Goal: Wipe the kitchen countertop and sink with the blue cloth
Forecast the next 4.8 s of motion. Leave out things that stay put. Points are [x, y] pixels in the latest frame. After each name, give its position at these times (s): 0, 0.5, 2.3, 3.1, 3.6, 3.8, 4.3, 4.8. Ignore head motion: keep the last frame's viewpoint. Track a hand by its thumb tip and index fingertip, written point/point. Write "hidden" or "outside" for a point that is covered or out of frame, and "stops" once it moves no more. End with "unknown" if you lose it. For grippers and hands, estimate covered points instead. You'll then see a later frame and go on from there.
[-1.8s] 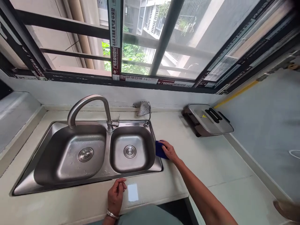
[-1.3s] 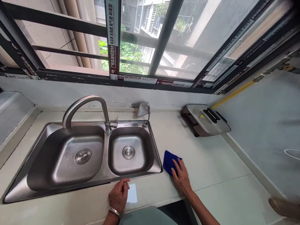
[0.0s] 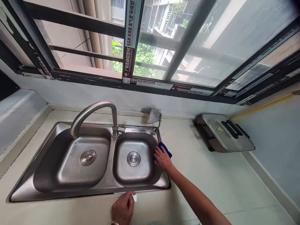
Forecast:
blue cloth: [164, 151] [158, 181] [142, 170] [164, 136] [156, 141] [151, 144] [153, 160] [151, 178]
left hand: [130, 197]/[134, 196] [130, 198]/[135, 197] [143, 165]/[141, 162] [163, 144]/[164, 133] [154, 148]/[152, 137] [153, 151]/[151, 142] [154, 168]/[153, 161] [148, 183]/[149, 180]
right hand: [155, 161]/[153, 156] [152, 179]/[154, 184] [180, 192]/[179, 178] [179, 203]/[179, 190] [179, 203]/[178, 189] unknown

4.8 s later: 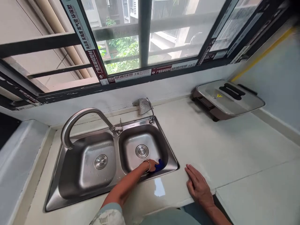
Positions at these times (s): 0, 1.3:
blue cloth: [159, 166] [120, 148]
left hand: [157, 170]/[157, 167] [132, 154]/[129, 150]

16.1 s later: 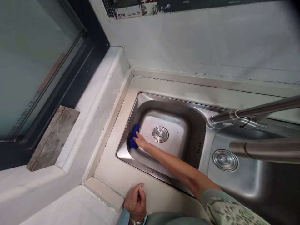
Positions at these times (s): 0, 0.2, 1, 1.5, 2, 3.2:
blue cloth: [134, 137] [134, 155] [143, 166] [169, 168] [190, 148] [191, 114]
right hand: [133, 138]/[132, 132] [137, 159]/[131, 151] [137, 165]/[139, 162] [162, 165]/[161, 165] [188, 146]/[187, 146] [180, 122]/[178, 123]

